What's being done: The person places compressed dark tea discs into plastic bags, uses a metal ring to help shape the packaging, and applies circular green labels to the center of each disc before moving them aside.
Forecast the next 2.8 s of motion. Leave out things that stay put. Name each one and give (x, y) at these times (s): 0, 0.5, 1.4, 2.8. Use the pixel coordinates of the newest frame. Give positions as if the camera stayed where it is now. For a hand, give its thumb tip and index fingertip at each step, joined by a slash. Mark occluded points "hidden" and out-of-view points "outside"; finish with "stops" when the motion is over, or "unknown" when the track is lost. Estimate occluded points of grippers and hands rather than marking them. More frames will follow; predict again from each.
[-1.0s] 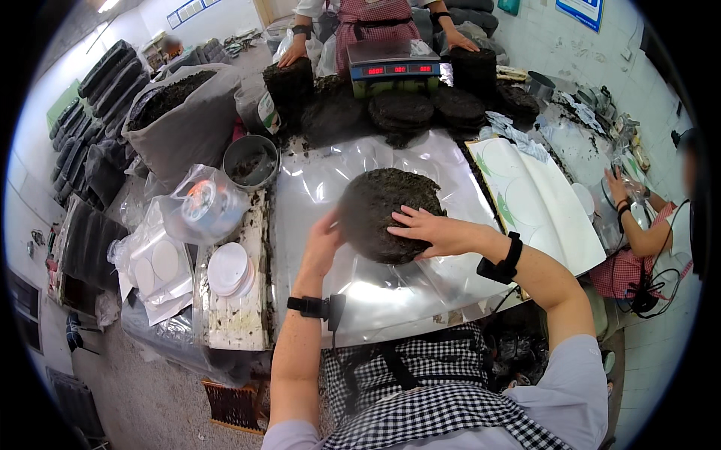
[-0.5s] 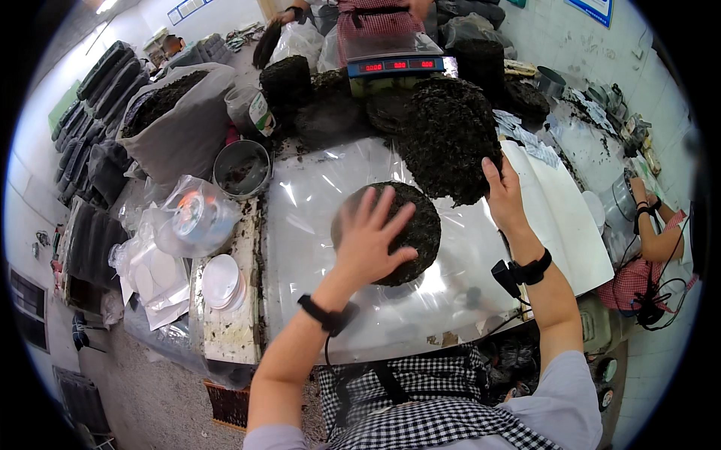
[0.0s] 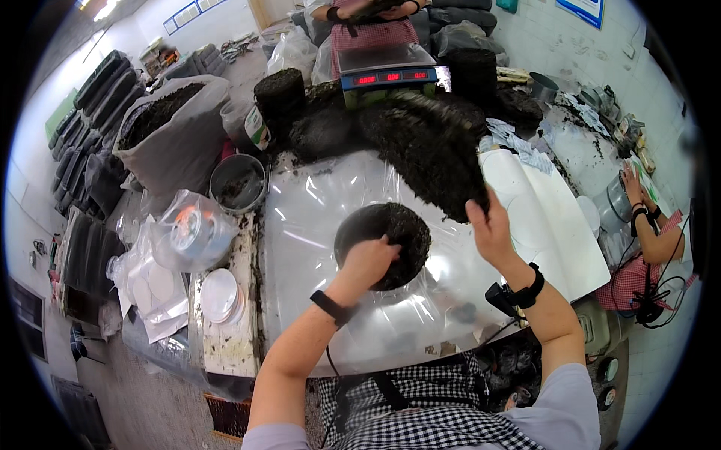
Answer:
dark compressed tea disc: (434, 157) (379, 243) (382, 235) (382, 235)
clear plastic wrapping sheet: (381, 261) (381, 261) (381, 261) (374, 226)
left hand: (391, 256)/(394, 251) (349, 253)/(328, 224) (312, 257)/(294, 229) (396, 255)/(381, 233)
right hand: (465, 207)/(465, 178) (397, 287)/(373, 255) (371, 282)/(361, 259) (450, 240)/(471, 215)

